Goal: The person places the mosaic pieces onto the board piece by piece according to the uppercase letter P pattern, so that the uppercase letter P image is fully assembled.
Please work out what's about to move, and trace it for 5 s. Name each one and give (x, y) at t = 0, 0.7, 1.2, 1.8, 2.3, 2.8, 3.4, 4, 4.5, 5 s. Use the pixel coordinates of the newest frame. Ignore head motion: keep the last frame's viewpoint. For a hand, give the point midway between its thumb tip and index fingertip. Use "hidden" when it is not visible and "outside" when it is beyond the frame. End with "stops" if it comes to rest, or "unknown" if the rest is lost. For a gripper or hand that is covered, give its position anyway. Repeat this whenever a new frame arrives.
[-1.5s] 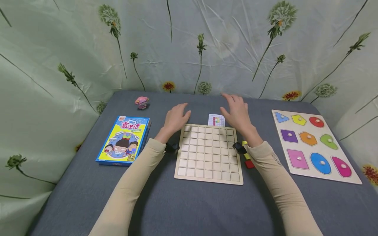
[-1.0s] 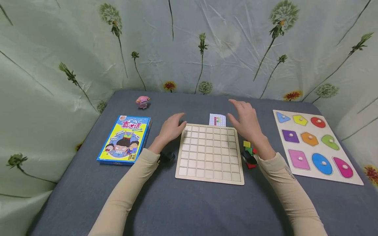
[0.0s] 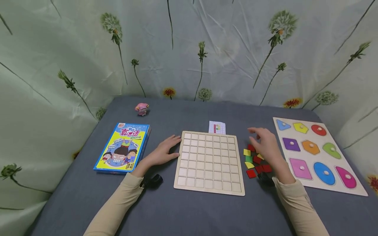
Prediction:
red square mosaic tile: (251, 148) (251, 148) (252, 148) (252, 148) (252, 147) (249, 144) (240, 144) (232, 143) (226, 142) (219, 142)
right hand: (249, 134) (253, 145) (252, 148) (252, 150) (253, 149) (250, 146) (239, 146) (232, 144) (225, 143) (219, 143)

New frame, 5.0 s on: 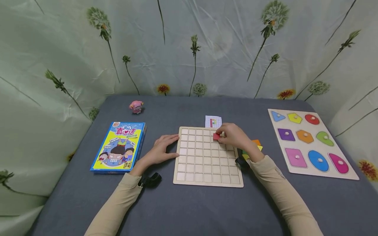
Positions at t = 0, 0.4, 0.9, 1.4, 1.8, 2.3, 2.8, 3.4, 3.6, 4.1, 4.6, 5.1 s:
red square mosaic tile: (216, 137) (212, 138) (206, 138) (203, 138) (200, 138) stops
right hand: (216, 138) (211, 139) (206, 139) (203, 139) (199, 139) (199, 139) (206, 137) (222, 140) (227, 142) (240, 147) (249, 151) (253, 154)

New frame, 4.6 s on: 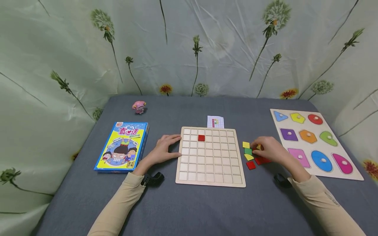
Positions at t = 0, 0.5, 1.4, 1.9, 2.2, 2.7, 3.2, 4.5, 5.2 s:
red square mosaic tile: (255, 151) (255, 151) (255, 151) (256, 150) (256, 149) (255, 147) (251, 146) (241, 145) (234, 145)
right hand: (251, 151) (255, 154) (256, 154) (256, 153) (257, 151) (256, 150) (252, 149) (242, 147) (234, 147)

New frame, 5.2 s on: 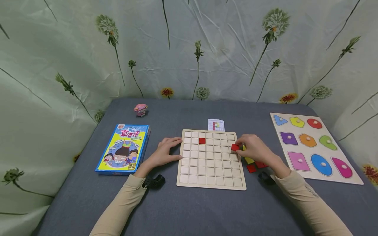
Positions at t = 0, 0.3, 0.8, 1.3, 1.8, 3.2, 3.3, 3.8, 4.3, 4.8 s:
red square mosaic tile: (235, 147) (232, 148) (227, 148) (224, 149) (220, 149) (206, 148) (206, 148) (204, 147) stops
right hand: (235, 150) (232, 150) (228, 150) (225, 150) (221, 151) (208, 149) (207, 149) (203, 149) (202, 148) (206, 147)

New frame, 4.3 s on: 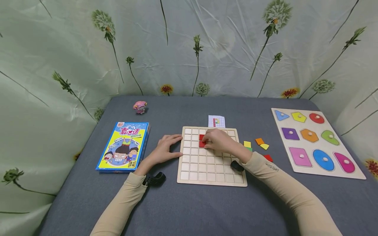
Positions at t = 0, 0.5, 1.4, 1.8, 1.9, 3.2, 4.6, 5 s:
right hand: (202, 146) (206, 144) (225, 146) (234, 147) (235, 147) (257, 158) (258, 162) (255, 160)

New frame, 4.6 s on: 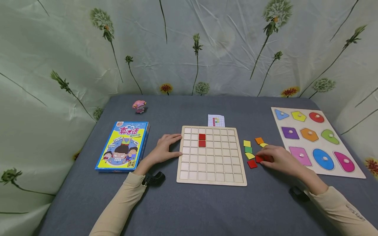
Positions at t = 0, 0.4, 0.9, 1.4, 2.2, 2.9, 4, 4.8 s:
red square mosaic tile: (259, 159) (256, 157) (249, 155) (241, 153) (223, 150) (214, 150) (207, 151) (202, 151)
right hand: (258, 161) (255, 159) (248, 157) (239, 156) (221, 152) (212, 152) (206, 153) (201, 152)

